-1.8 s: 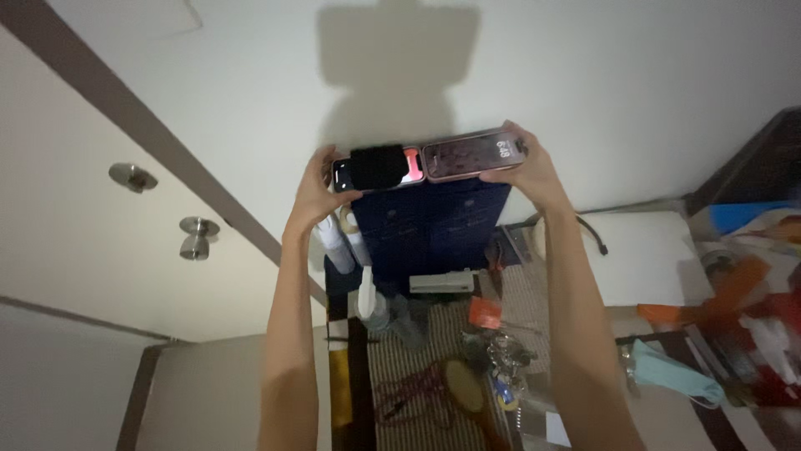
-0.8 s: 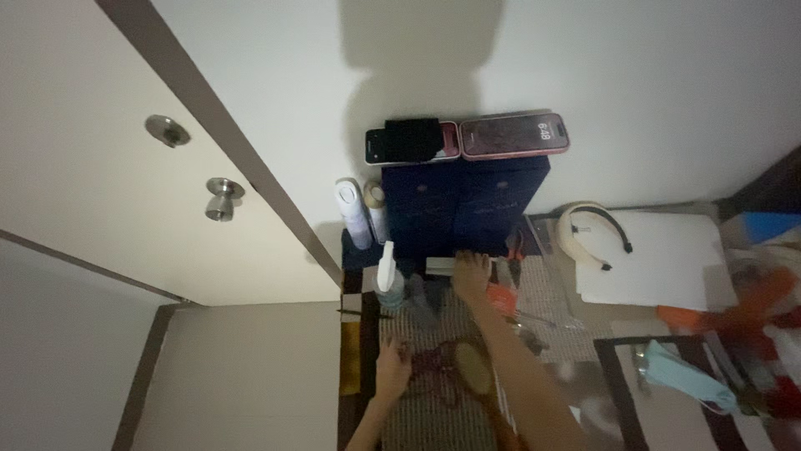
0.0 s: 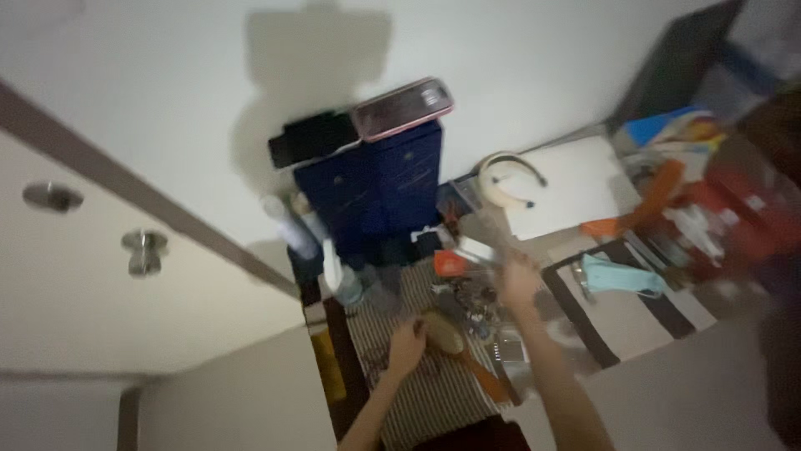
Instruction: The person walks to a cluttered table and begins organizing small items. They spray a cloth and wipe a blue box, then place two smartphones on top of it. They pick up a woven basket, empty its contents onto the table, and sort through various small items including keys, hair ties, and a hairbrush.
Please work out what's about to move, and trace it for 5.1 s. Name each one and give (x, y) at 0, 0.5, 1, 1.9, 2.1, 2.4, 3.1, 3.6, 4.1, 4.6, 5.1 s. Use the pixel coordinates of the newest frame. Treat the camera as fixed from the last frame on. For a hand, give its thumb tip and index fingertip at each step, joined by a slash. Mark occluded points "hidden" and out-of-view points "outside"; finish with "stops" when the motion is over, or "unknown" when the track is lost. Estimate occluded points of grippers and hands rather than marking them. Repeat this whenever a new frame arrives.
long white box: (481, 253) (543, 293) (562, 281) stops
round woven basket: hidden outside outside outside outside outside outside outside (672, 303) (486, 349) (398, 366)
wooden hairbrush: (453, 343) (453, 343) (453, 343) (453, 343) (453, 343) (453, 343) (453, 343) (453, 343) (453, 343) (460, 320) (467, 297)
colorful card with white back: hidden hidden hidden outside outside outside outside outside (704, 269) (506, 316) (418, 334)
small black cable bundle: hidden hidden hidden hidden hidden hidden outside outside (606, 298) (429, 358) (345, 373)
left hand: (423, 328)/(421, 321) (459, 321)/(458, 316) (571, 286)/(550, 268) outside outside outside outside outside (684, 378)/(662, 361) (478, 423)/(473, 407) (377, 429)/(374, 415)
right hand: (502, 268)/(507, 244) (558, 301)/(565, 285) (589, 276)/(609, 255) outside outside outside outside outside (782, 260)/(763, 237) (547, 308)/(541, 302) (474, 349)/(454, 334)

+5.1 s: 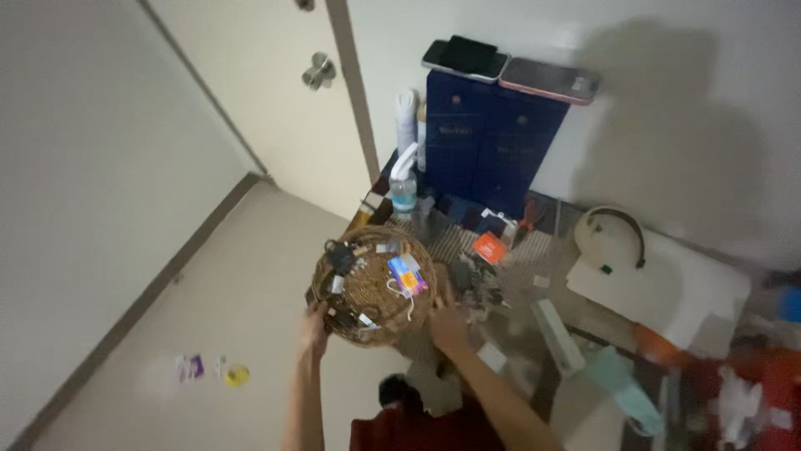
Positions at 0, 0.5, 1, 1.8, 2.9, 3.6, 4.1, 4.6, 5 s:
round woven basket: (374, 284) (383, 278) (356, 242) (363, 268) (460, 262) (429, 233) (394, 251) (386, 243) (388, 221)
wooden hairbrush: (463, 276) (478, 261) (473, 239) stops
small orange box: (489, 248) (514, 231) (522, 217) stops
colorful card with white back: (405, 276) (415, 275) (387, 237) (394, 269) hidden hidden hidden hidden (398, 239)
small black cable bundle: (339, 257) (360, 247) (327, 212) (350, 237) hidden hidden hidden hidden hidden
left hand: (325, 300)/(332, 293) (330, 284)/(337, 281) (302, 249)/(311, 243) (317, 263)/(328, 258) (474, 288)/(459, 253) (396, 253)/(413, 234) (372, 267)/(387, 254) (356, 259)/(375, 246) (342, 243)/(350, 224)
right hand: (433, 321)/(430, 298) (473, 296)/(471, 271) (391, 284)/(387, 265) (443, 271)/(446, 256) (498, 278)/(472, 250) (484, 275)/(482, 266) (484, 282)/(483, 275) (482, 280)/(485, 273) (458, 265)/(460, 256)

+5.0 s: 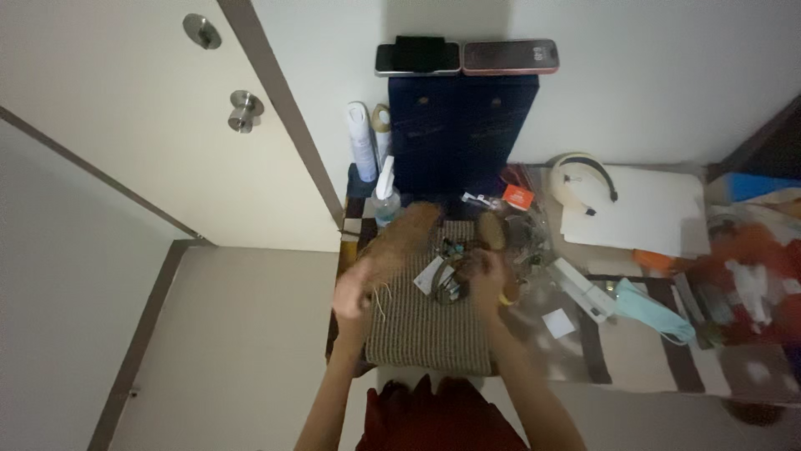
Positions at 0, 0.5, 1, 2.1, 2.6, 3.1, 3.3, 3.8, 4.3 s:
round woven basket: (398, 247) (314, 281) (357, 323) (388, 313) stops
left hand: (357, 289)/(364, 267) (292, 322)/(271, 315) (330, 349)/(316, 336) (426, 271)/(417, 244) (414, 276)/(412, 272) (369, 309)/(365, 300) (372, 325)/(357, 298) (365, 325)/(350, 301) (426, 270)/(422, 252)
right hand: (476, 263)/(475, 253) (375, 325)/(375, 316) (422, 289)/(416, 274) (497, 235)/(496, 231) (449, 247)/(445, 239) (359, 295)/(371, 282) (360, 299)/(377, 288) (395, 277)/(404, 274) (474, 246)/(472, 247)

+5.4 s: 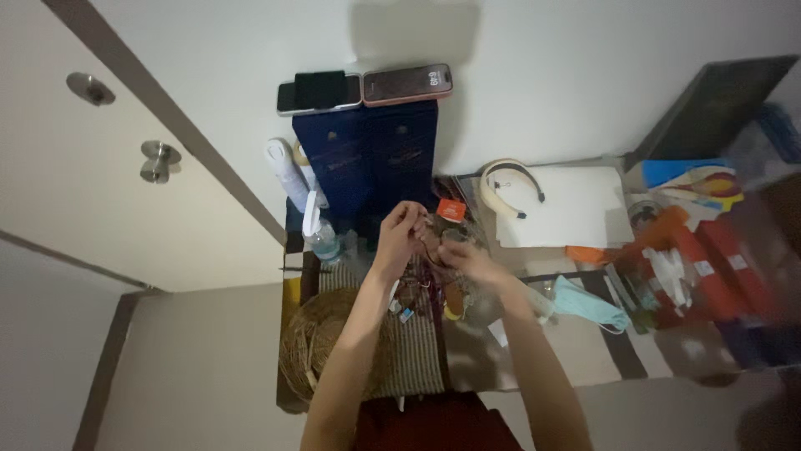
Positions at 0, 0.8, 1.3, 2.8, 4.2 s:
small black cable bundle: (424, 238) (416, 239) (397, 231) (390, 259) (404, 270)
left hand: (414, 205)/(424, 215) (409, 241)/(416, 236) (375, 210)/(384, 224) (387, 252)/(382, 257) (396, 247)/(403, 253)
right hand: (439, 253)/(442, 243) (429, 238)/(425, 239) (408, 238)/(412, 226) (400, 272)/(398, 257) (404, 262)/(392, 259)

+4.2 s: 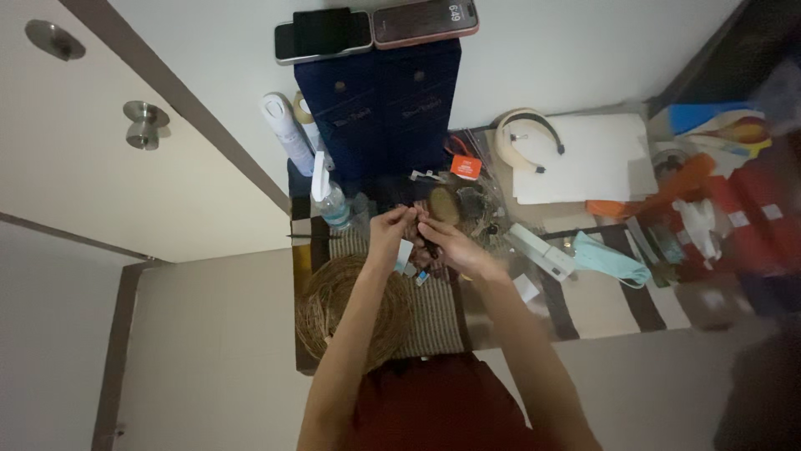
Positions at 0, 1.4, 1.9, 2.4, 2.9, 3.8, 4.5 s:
red patterned cord: (433, 261) (433, 261) (433, 261) (433, 261) (422, 253) (446, 251) (449, 257)
small black cable bundle: (422, 232) (374, 297) (371, 298) (372, 297) (373, 304) (334, 301) (311, 303)
left hand: (412, 207)/(420, 214) (367, 284)/(375, 285) (365, 284)/(374, 292) (368, 286)/(377, 293) (369, 289)/(375, 291) (346, 310)/(341, 307) (319, 306)/(314, 301)
right hand: (422, 224)/(408, 221) (419, 242)/(413, 230) (432, 263)/(424, 245) (442, 238)/(445, 225) (433, 253)/(431, 241) (416, 263)/(417, 254) (313, 290)/(315, 282)

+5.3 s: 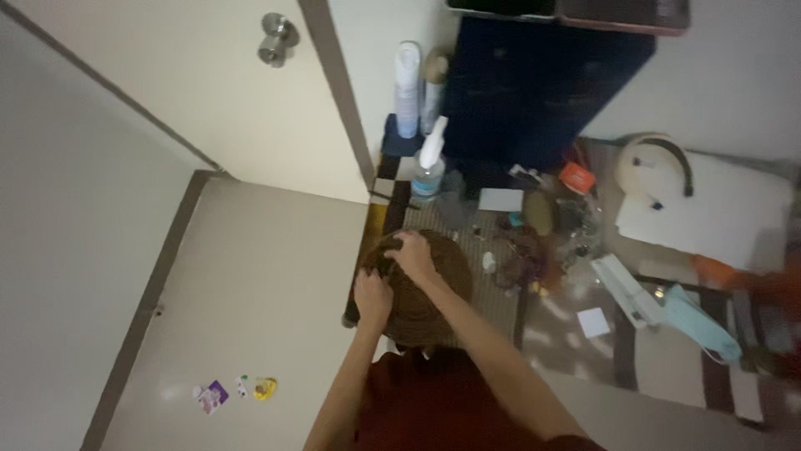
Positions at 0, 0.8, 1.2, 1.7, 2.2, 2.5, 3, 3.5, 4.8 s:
bunch of keys: (578, 225) (578, 225) (578, 225) (571, 228) (627, 213) (587, 213) (445, 246) (428, 243) (415, 252)
small black cable bundle: (383, 261) (372, 283) stops
left hand: (382, 278)/(376, 274) (494, 273)/(489, 269) (502, 275)/(504, 271) (524, 257)/(525, 247) (561, 233)/(560, 221) (584, 230)/(563, 188) (452, 256)/(441, 246) (434, 247)/(405, 237) (413, 238)/(411, 250)
right hand: (386, 253)/(397, 235) (538, 255)/(539, 247) (561, 253)/(562, 242) (573, 236)/(587, 226) (640, 193)/(638, 195) (614, 192)/(608, 191) (450, 236)/(450, 242) (434, 242)/(436, 235) (425, 264)/(419, 256)

